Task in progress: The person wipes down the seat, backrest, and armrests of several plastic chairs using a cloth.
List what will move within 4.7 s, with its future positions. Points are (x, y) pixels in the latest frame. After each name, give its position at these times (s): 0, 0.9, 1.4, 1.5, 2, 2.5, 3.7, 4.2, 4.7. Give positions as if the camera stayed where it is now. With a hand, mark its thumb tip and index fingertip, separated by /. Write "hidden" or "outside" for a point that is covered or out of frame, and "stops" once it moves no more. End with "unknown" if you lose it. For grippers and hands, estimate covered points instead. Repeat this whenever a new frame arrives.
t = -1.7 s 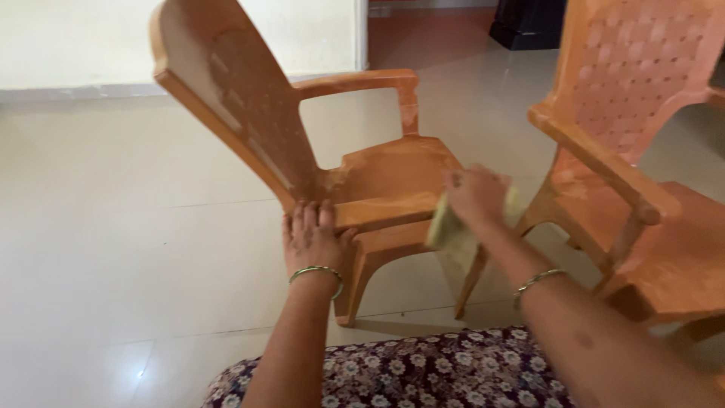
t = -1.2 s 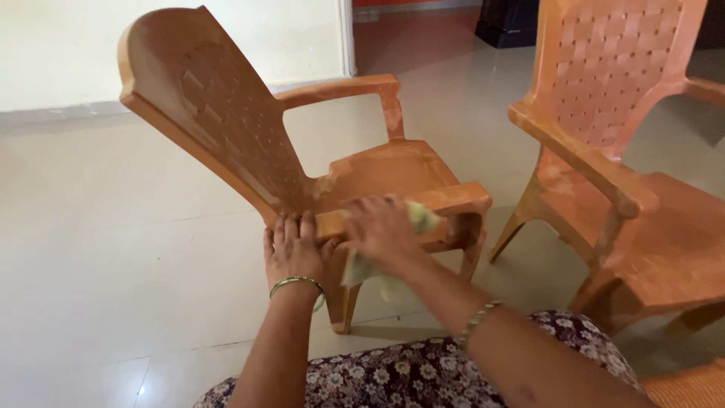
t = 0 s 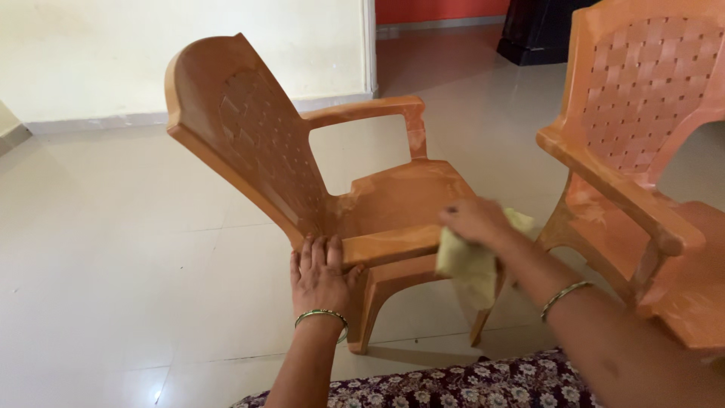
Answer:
yellow-green cloth: (473, 255) (459, 246) (371, 251) (370, 255) (366, 261) (412, 261) (473, 248) (386, 255) (483, 247)
left hand: (359, 265)/(333, 236) (335, 254)/(323, 232) (298, 253)/(299, 245) (300, 251)/(304, 241) (298, 248)/(299, 234) (294, 244)/(299, 245) stops
right hand: (444, 214)/(454, 224) (402, 230)/(414, 232) (301, 270)/(306, 229) (310, 278)/(302, 235) (309, 251)/(319, 243) (411, 223)/(414, 220) (473, 210)/(477, 213) (343, 280)/(339, 235) (457, 238)/(463, 205)

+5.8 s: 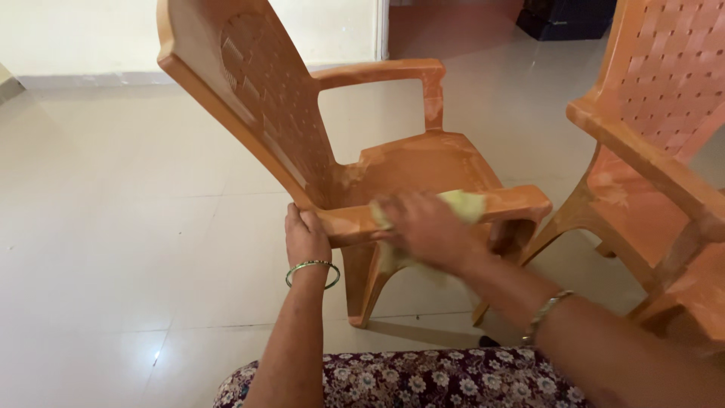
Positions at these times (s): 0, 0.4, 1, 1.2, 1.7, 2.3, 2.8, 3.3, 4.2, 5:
yellow-green cloth: (431, 227) (398, 228) (507, 227) (523, 217) (505, 267) (502, 269) (527, 246) (501, 184) (467, 217) (390, 222)
orange plastic armchair: (353, 173) (351, 172) (363, 170) (365, 168) (362, 166) (362, 168) (368, 170) (358, 173) (343, 174) (347, 172)
right hand: (377, 239)/(384, 198) (360, 243)/(353, 201) (493, 180)/(502, 198) (525, 168)/(510, 186) (525, 223)/(512, 228) (524, 226)/(510, 230) (534, 191)/(516, 200) (521, 184)/(515, 177) (442, 193)/(445, 191) (315, 240)/(319, 206)

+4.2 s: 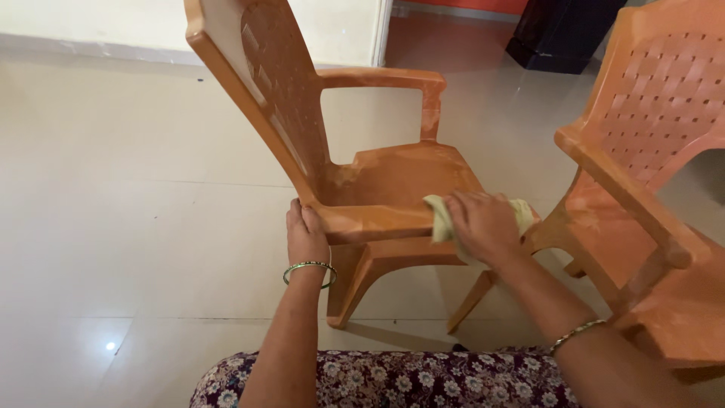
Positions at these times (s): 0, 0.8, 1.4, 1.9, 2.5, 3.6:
yellow-green cloth: (470, 227) (401, 225) (468, 229) (525, 232) (503, 262) (444, 230)
orange plastic armchair: (351, 173) (354, 172) (353, 173) (360, 172) (379, 175) (356, 190)
left hand: (307, 207)/(307, 197) (305, 209)/(304, 199) (306, 210)/(306, 200) (305, 206)/(296, 200) (300, 206)/(302, 197) (327, 234)/(335, 230)
right hand: (449, 201)/(450, 200) (325, 236)/(332, 203) (431, 201)/(435, 201) (510, 188)/(500, 202) (522, 233)/(508, 231) (390, 263)/(373, 225)

